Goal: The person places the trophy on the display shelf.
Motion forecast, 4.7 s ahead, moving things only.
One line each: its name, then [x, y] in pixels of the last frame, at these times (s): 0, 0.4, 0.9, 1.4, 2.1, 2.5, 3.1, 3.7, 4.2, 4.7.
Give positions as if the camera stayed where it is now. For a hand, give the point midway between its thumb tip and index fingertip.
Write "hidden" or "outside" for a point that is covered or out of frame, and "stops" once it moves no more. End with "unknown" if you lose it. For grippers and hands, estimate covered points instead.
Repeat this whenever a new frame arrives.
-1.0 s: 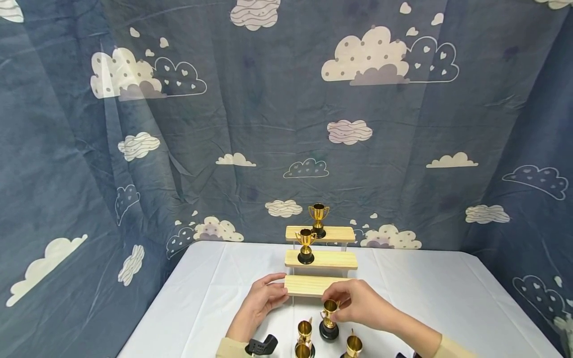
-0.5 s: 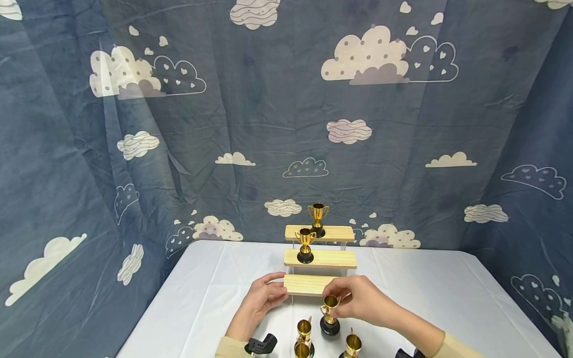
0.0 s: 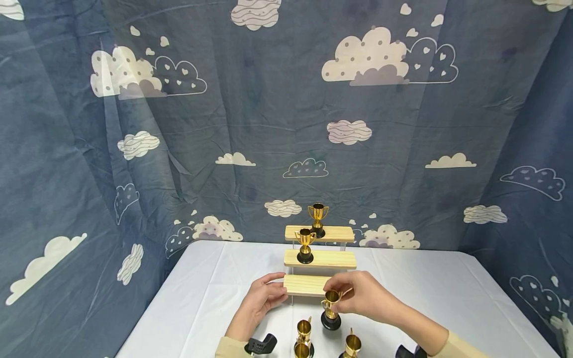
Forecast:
small gold trophy with black base: [331, 310] [333, 303] [335, 293] [338, 279] [341, 265] [340, 255] [336, 248] [332, 247] stops
right hand: [335, 299] [338, 291] [340, 281] [343, 268] [346, 253] [346, 244] [341, 236] [337, 234] stops

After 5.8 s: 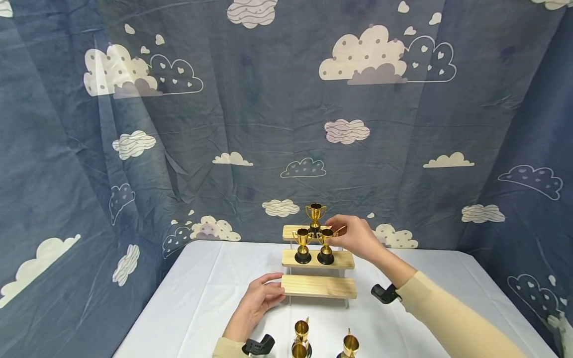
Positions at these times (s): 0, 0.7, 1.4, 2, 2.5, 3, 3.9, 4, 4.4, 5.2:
right hand: [332, 233] [339, 227] [345, 230] [348, 238] [351, 249] [352, 262] [355, 290] [356, 294] [358, 312] [356, 336]

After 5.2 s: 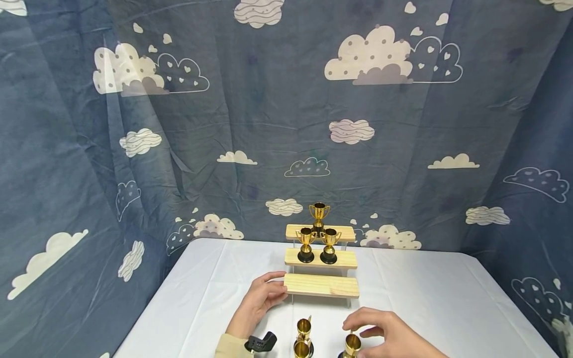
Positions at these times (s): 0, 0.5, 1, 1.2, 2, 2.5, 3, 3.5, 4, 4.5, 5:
small gold trophy with black base: [352, 350] [352, 350] [353, 351] [354, 351] [356, 341] [352, 328] [348, 313] [339, 302] [330, 294] [319, 289] [314, 284]
right hand: [358, 335] [356, 339] [358, 340] [358, 340] [358, 328] [356, 310] [351, 297] [343, 288] [333, 281] [324, 275] [318, 271]

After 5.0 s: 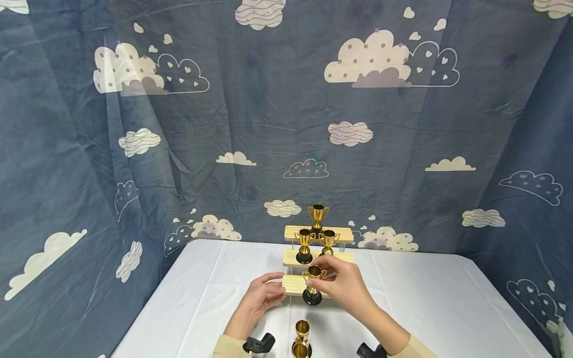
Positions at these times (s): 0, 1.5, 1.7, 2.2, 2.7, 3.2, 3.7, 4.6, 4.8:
small gold trophy with black base: [312, 285] [299, 275] [297, 274] stops
right hand: [317, 272] [303, 263] [301, 262] [298, 262] [297, 261] [300, 260] [307, 258] [322, 266] [323, 270]

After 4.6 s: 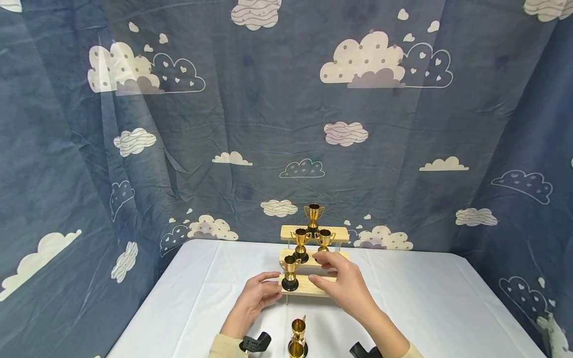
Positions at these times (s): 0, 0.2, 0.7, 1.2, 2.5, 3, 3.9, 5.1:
small gold trophy with black base: [298, 334] [298, 334] [298, 334] [298, 334] [299, 336] [299, 335] [300, 334] [307, 312]
right hand: [318, 265] [319, 269] [316, 286] [307, 312] [306, 328] [306, 328] [305, 324] [312, 299]

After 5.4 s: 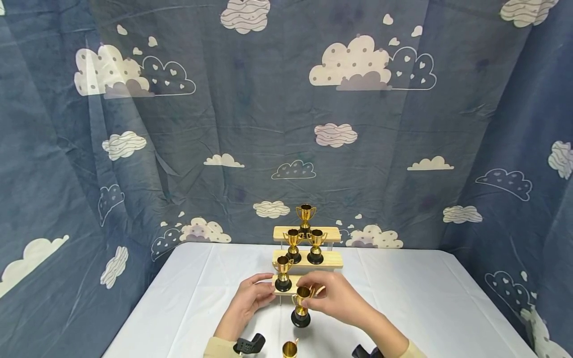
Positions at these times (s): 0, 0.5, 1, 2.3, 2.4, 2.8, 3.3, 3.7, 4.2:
small gold trophy with black base: [302, 307] [302, 301] [303, 293] [306, 277] stops
right hand: [306, 294] [307, 287] [307, 279] [311, 264] stops

